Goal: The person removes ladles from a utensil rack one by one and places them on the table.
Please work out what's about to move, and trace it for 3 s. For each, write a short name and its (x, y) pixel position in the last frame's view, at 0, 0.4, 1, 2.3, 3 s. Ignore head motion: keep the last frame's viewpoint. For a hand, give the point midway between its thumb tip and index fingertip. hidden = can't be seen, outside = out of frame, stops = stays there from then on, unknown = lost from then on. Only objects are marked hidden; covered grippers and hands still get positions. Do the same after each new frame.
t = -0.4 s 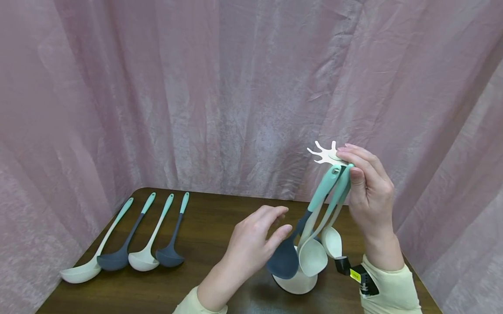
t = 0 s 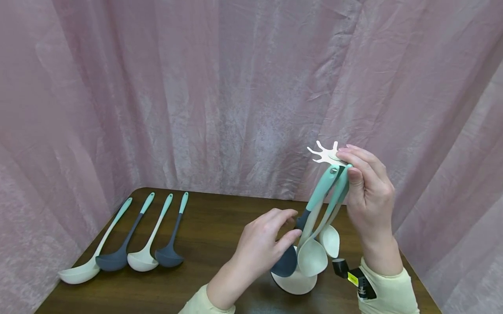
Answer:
dark gray ladle with mint handle: (301, 224) (301, 224) (300, 223) (294, 223) (291, 221)
left hand: (296, 223) (296, 228) (295, 233) (290, 232) (287, 230)

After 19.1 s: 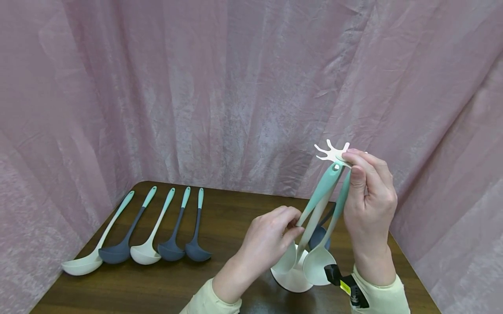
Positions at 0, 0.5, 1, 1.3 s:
white ladle with mint handle: (299, 222) (296, 220) (282, 215) (269, 212)
left hand: (299, 228) (296, 226) (281, 221) (271, 217)

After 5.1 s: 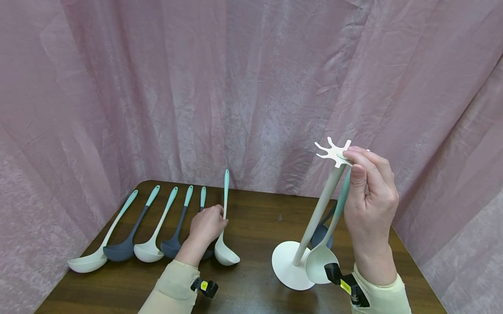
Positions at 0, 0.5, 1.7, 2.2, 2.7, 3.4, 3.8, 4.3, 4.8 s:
left hand: (223, 219) (223, 220) (222, 224) (221, 225) (222, 225) (221, 228) (221, 229) (221, 228) (227, 211)
right hand: (346, 156) (345, 156) (345, 157) (345, 157) (346, 157) (346, 157) (346, 156) (346, 156) (364, 154)

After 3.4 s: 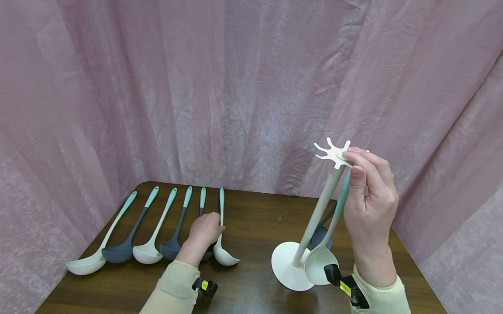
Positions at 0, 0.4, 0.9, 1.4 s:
left hand: (220, 228) (220, 230) (220, 228) (226, 212)
right hand: (345, 157) (345, 157) (345, 157) (363, 155)

